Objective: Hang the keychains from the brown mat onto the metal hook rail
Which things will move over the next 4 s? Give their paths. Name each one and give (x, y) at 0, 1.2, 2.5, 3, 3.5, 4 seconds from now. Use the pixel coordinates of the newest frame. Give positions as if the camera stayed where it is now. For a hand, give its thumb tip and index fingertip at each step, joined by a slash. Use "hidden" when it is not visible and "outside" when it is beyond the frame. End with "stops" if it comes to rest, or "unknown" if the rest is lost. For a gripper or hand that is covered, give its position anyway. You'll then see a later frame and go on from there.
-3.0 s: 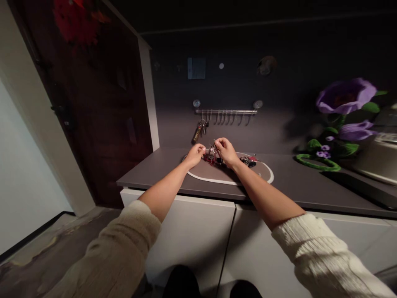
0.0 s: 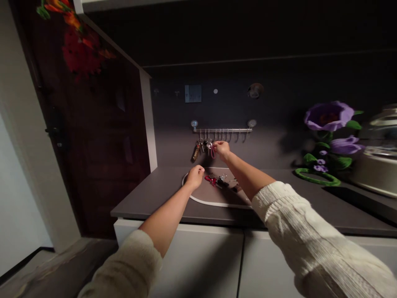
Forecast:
red keychain with keys: (210, 180) (213, 180) (205, 168) (207, 169) (208, 170) (211, 169)
left hand: (203, 170)/(205, 172) (209, 179)/(210, 180) (201, 163)/(200, 164) (203, 164)/(203, 165) (205, 164)/(203, 165) (209, 166)/(207, 167)
right hand: (212, 144)/(213, 145) (217, 174)/(215, 175) (213, 171)/(213, 172) (211, 172)/(212, 171) (214, 170)/(213, 172) (216, 164)/(215, 165)

